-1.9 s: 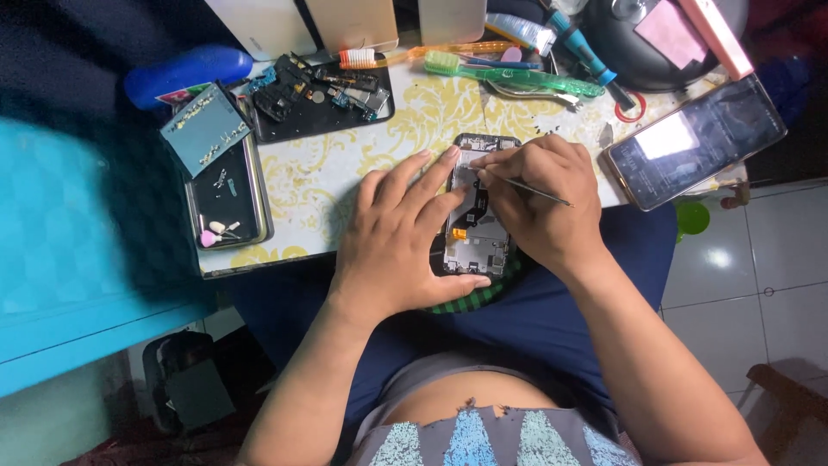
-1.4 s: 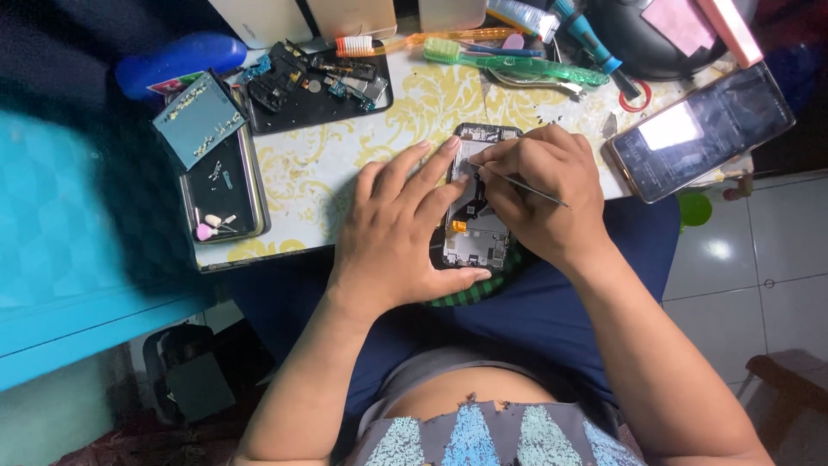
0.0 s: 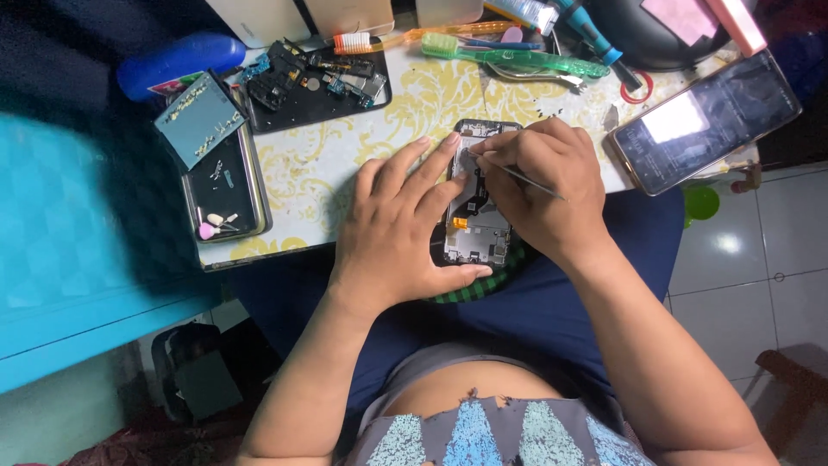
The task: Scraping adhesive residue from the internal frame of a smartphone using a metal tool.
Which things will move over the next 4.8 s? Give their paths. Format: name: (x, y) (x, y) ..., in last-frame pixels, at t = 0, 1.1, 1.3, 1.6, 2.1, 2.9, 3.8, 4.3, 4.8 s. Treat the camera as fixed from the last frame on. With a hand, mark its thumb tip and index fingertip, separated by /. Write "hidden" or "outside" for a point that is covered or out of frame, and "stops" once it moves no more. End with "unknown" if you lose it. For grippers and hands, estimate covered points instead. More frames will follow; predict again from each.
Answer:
opened smartphone frame: (481, 194) (480, 196) (478, 195) (471, 193) (464, 198) (459, 196) (472, 199) stops
thin metal scraping tool: (519, 176) (521, 184) (528, 176) (528, 168) (546, 163) (550, 160) (606, 160) (595, 186) (636, 201)
left hand: (489, 270)/(459, 187) (490, 270)/(463, 185) (495, 275)/(463, 179) (492, 248)/(464, 171) (466, 189)/(467, 163) (452, 153)/(449, 161) (510, 136)/(505, 92) (522, 139)/(514, 88) (532, 123)/(539, 77)
right hand: (485, 158)/(499, 169) (484, 171)/(504, 180) (486, 164)/(505, 171) (490, 157)/(503, 161) (504, 149)/(519, 154) (511, 142)/(521, 151) (558, 143)/(561, 151) (539, 152)/(551, 154) (594, 168)/(604, 169)

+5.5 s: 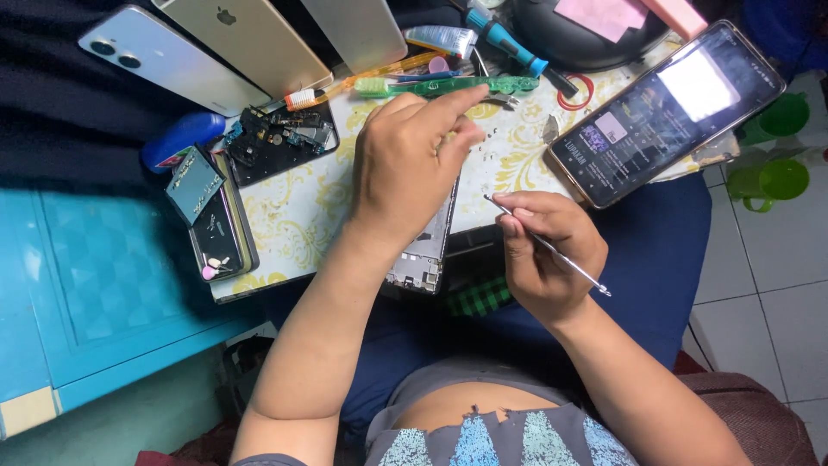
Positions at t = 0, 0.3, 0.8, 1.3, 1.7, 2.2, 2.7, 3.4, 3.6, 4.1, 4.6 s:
opened smartphone frame: (424, 223) (424, 223) (424, 223) (392, 214) (401, 209) (398, 208) (402, 194) (393, 178) (391, 177) (391, 179) (397, 175)
thin metal scraping tool: (547, 245) (564, 239) (479, 250) (454, 225) (425, 217) (439, 217) (446, 217) (444, 212) (441, 212) (450, 209) (442, 209)
left hand: (480, 127)/(483, 96) (454, 174)/(483, 181) (366, 234)/(358, 244) (359, 260)/(369, 214) (393, 237)/(380, 197) (391, 235)/(380, 197) (381, 228)/(399, 195) (365, 196)/(397, 189) (363, 197)/(395, 188) (363, 214)/(393, 195) (432, 244)/(395, 193)
right hand: (502, 216)/(515, 218) (523, 212)/(532, 217) (442, 227)/(444, 230) (425, 205)/(435, 218) (398, 202)/(409, 210) (408, 191)/(419, 209) (413, 192)/(421, 206) (415, 182)/(421, 201) (411, 186)/(420, 202) (415, 192)/(428, 204) (409, 189)/(426, 205)

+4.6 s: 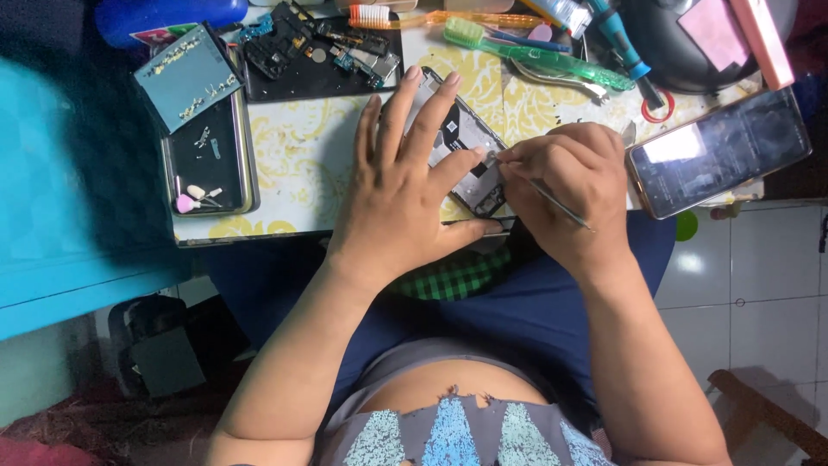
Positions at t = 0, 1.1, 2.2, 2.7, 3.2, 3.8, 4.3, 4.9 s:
thin metal scraping tool: (542, 190) (555, 189) (583, 186) (581, 188) (562, 203) (560, 201) (564, 192) (565, 191)
left hand: (504, 225)/(478, 161) (499, 216)/(474, 160) (503, 216)/(498, 151) (504, 217)/(504, 163) (507, 217)/(506, 157) (501, 220)/(509, 157) (505, 215)/(478, 142) (506, 212)/(477, 146)
right hand: (506, 161)/(525, 182) (516, 162)/(530, 177) (542, 157)/(563, 166) (537, 162)/(557, 172) (523, 173)/(540, 186) (516, 170)/(535, 188) (521, 162)/(536, 175) (518, 168)/(529, 181)

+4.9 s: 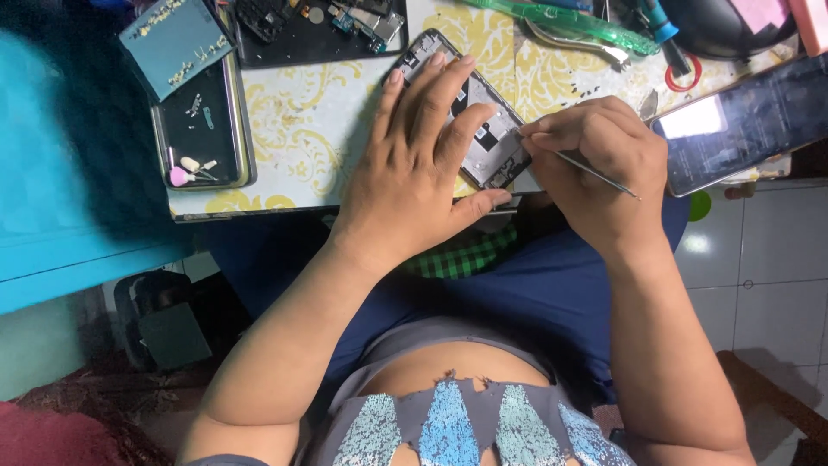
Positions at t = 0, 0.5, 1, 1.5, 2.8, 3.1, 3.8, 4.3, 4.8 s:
thin metal scraping tool: (578, 163) (577, 166) (574, 160) (564, 164) (600, 161) (607, 159) (709, 206) (755, 233) (728, 247)
left hand: (513, 186)/(485, 114) (511, 185)/(487, 120) (514, 184)/(485, 116) (512, 183)/(485, 104) (509, 190)/(519, 138) (510, 188)/(516, 131) (561, 103)/(560, 108) (593, 83)/(610, 64) (623, 46)/(628, 35)
right hand: (529, 138)/(540, 152) (531, 137)/(548, 156) (524, 134)/(535, 145) (516, 134)/(534, 150) (550, 132)/(568, 141) (565, 134)/(579, 136) (662, 158)/(687, 169) (704, 187)/(725, 193) (676, 194)/(704, 209)

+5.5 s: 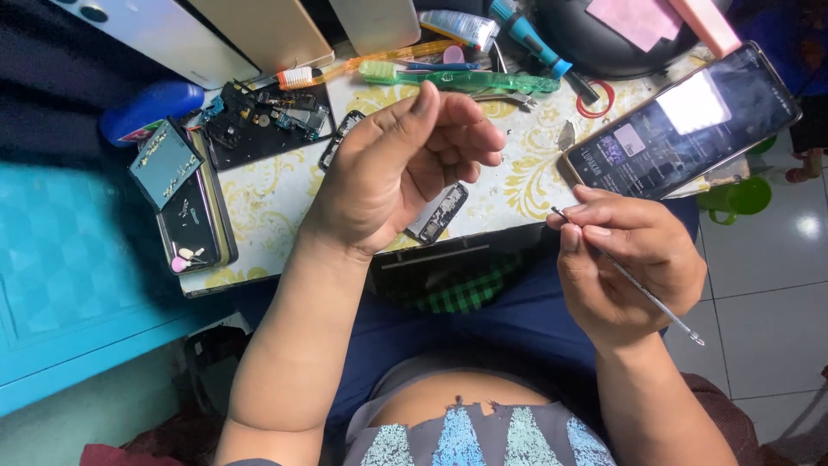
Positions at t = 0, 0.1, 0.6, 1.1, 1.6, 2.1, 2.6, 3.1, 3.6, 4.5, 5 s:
thin metal scraping tool: (627, 276) (633, 276) (662, 277) (657, 282) (645, 288) (571, 294) (540, 281) (548, 261) (528, 234) (596, 221) (610, 236)
left hand: (433, 102)/(484, 125) (490, 139)/(471, 128) (512, 138)/(499, 136) (509, 142)/(506, 78) (485, 124)/(501, 73) (503, 146)/(503, 85) (442, 99)/(463, 45) (433, 148)/(479, 94) (444, 153)/(480, 104) (464, 138)/(465, 142) (478, 123)/(478, 107)
right hand: (570, 227)/(593, 238) (573, 227)/(601, 238) (604, 226)/(624, 236) (599, 233)/(623, 244) (588, 238)/(610, 252) (512, 253)/(526, 260) (493, 245)/(506, 260) (502, 228)/(516, 228) (479, 206)/(496, 213) (553, 177)/(570, 192) (567, 190)/(586, 201)

